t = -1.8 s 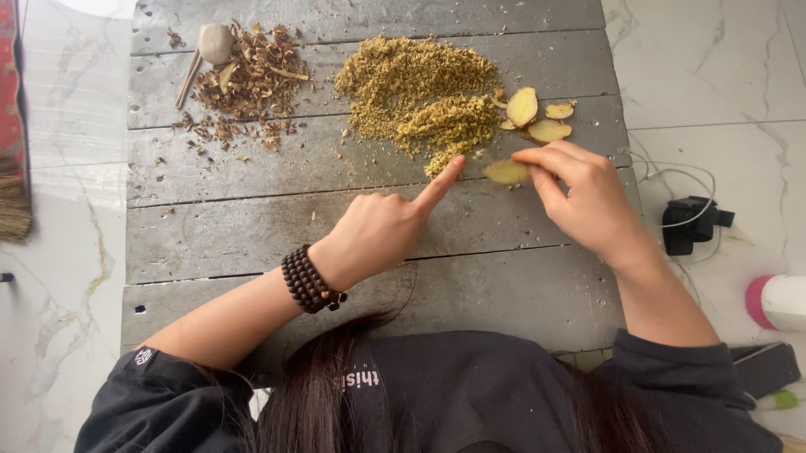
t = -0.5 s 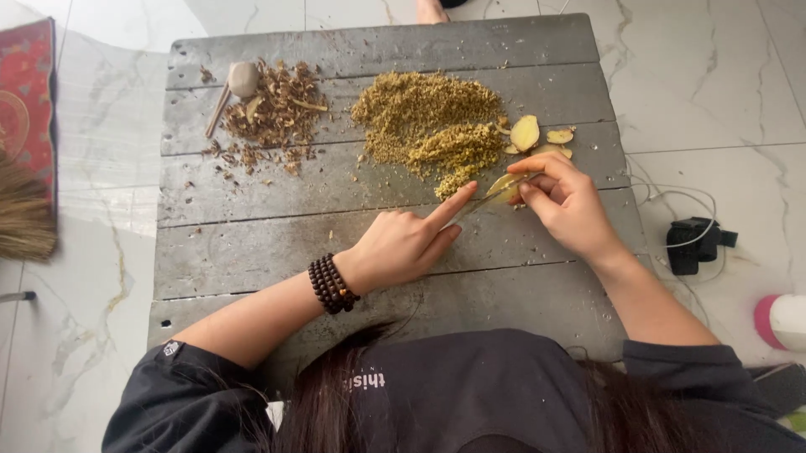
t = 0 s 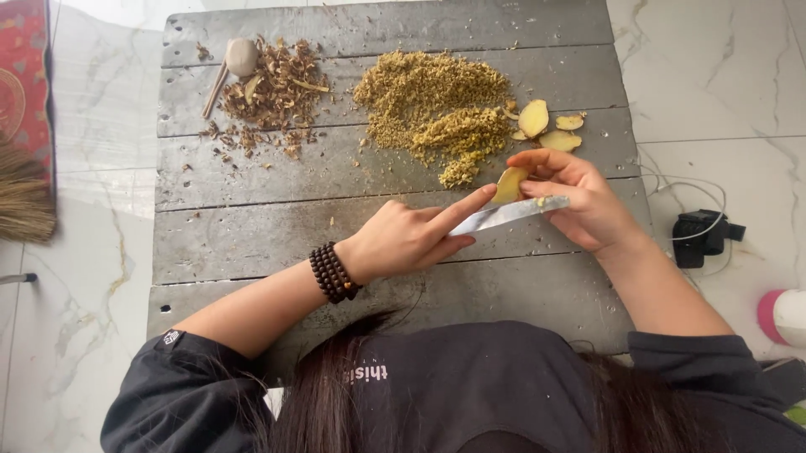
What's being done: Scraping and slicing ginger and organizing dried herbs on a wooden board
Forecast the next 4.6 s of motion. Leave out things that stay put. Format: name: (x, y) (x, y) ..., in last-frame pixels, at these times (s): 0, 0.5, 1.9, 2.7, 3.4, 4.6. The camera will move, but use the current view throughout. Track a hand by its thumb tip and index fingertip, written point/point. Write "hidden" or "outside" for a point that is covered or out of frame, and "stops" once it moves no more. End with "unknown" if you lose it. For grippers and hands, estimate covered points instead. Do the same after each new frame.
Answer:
knife with orange handle: (479, 221) (486, 222) (496, 236) stops
thin yellow ginger slice: (509, 186) (504, 191) (500, 202) (504, 202) stops
left hand: (469, 238)/(494, 188) (469, 236)/(498, 197) (472, 248)/(503, 217) (474, 253)/(499, 212) (471, 253)/(502, 222) (470, 253)/(499, 221)
right hand: (527, 187)/(516, 163) (519, 201)/(500, 173) (505, 215)/(490, 184) (506, 217)/(495, 187) stops

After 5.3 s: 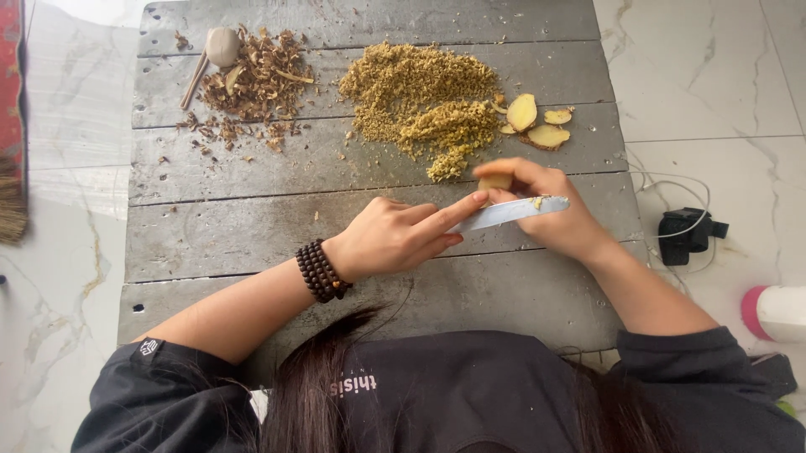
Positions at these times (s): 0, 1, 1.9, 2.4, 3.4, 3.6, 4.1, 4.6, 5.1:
knife with orange handle: (479, 220) (406, 108) (447, 206) (461, 226) (462, 233) stops
thin yellow ginger slice: (495, 184) (491, 196) (482, 186) stops
left hand: (454, 237)/(480, 198) (389, 153)/(386, 149) (442, 220)/(455, 173) (454, 239)/(478, 190) (455, 245)/(480, 199) stops
right hand: (491, 195)/(480, 173) (495, 182)/(485, 164) (486, 201)/(479, 170) (484, 206)/(478, 177) (479, 206)/(470, 177) (480, 206)/(470, 177) (475, 213)/(466, 178) stops

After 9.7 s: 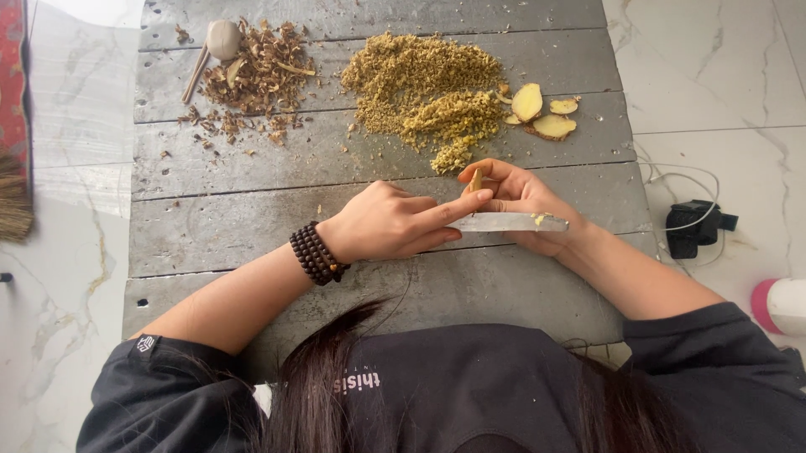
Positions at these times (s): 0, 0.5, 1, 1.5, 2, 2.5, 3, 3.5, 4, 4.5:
left hand: (455, 233)/(485, 199) (456, 232)/(486, 200) (454, 230)/(486, 198) (456, 231)/(484, 186) (456, 233)/(484, 188) (457, 232)/(483, 184) (454, 229)/(483, 185) (453, 227)/(485, 189) (454, 225)/(483, 183) (455, 228)/(480, 178)
right hand: (475, 201)/(462, 173) (476, 200)/(469, 168) (478, 201)/(470, 172) (478, 202)/(473, 173) (474, 203)/(471, 173) (478, 206)/(470, 179) (490, 211)/(466, 178) (484, 214)/(453, 173) (489, 202)/(471, 179) (478, 201)/(473, 187)

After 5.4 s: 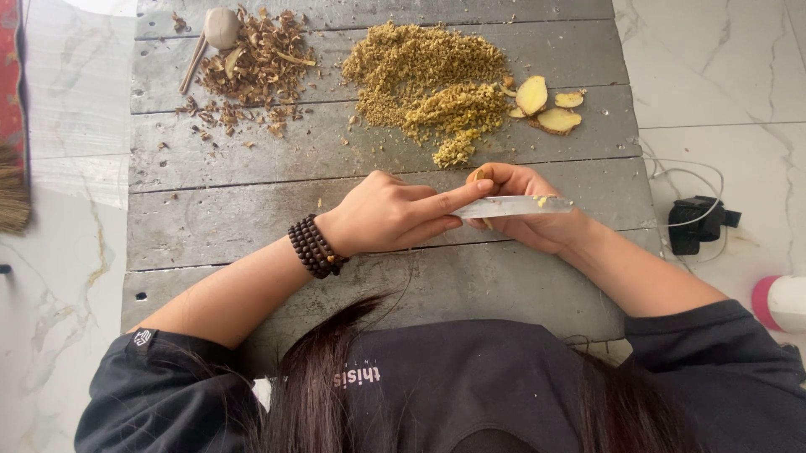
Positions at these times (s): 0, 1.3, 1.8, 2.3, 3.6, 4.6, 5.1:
thin yellow ginger slice: (480, 193) (475, 196) (476, 197) (473, 197) (479, 208) (483, 206) (484, 229)
left hand: (455, 222)/(487, 186) (455, 228)/(485, 184) (454, 223)/(484, 175) (455, 228)/(481, 166) (454, 235)/(486, 209) (453, 230)/(489, 193) (453, 229)/(486, 205)
right hand: (487, 203)/(472, 186) (483, 193)/(465, 180) (481, 193)/(461, 178) (483, 201)/(468, 188) (483, 207)/(468, 201) (481, 206)/(467, 203) (482, 219)/(461, 206)

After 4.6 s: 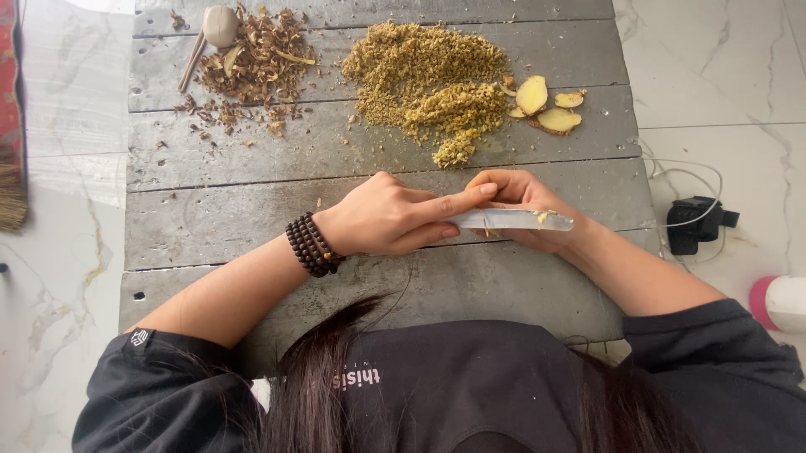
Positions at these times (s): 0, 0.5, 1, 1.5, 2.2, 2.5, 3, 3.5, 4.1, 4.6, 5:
knife with orange handle: (474, 219) (475, 219) (472, 223) (471, 222) (473, 220) (473, 219) (476, 210) (476, 204) (314, 96) (396, 155) (463, 204)
thin yellow ginger slice: (484, 206) (484, 229) (480, 211) (484, 227) (484, 225) (486, 228) (483, 226) (483, 222) (479, 216) (478, 196) (478, 192)
left hand: (453, 230)/(490, 194) (453, 229)/(486, 205) (451, 234)/(488, 196) (451, 234)/(486, 201) (452, 231)/(487, 192) (450, 230)/(483, 197) (452, 221)/(481, 195) (450, 216)/(483, 182) (303, 65)/(337, 62) (385, 121)/(403, 75) (451, 215)/(476, 164)
right hand: (481, 206)/(467, 203) (482, 219)/(461, 206) (478, 204)/(465, 202) (477, 212)/(464, 208) (478, 206)/(464, 207) (476, 205)/(462, 205) (481, 213)/(462, 203) (476, 211)/(466, 203) (473, 204)/(462, 203) (481, 186)/(465, 175) (481, 191)/(474, 177)

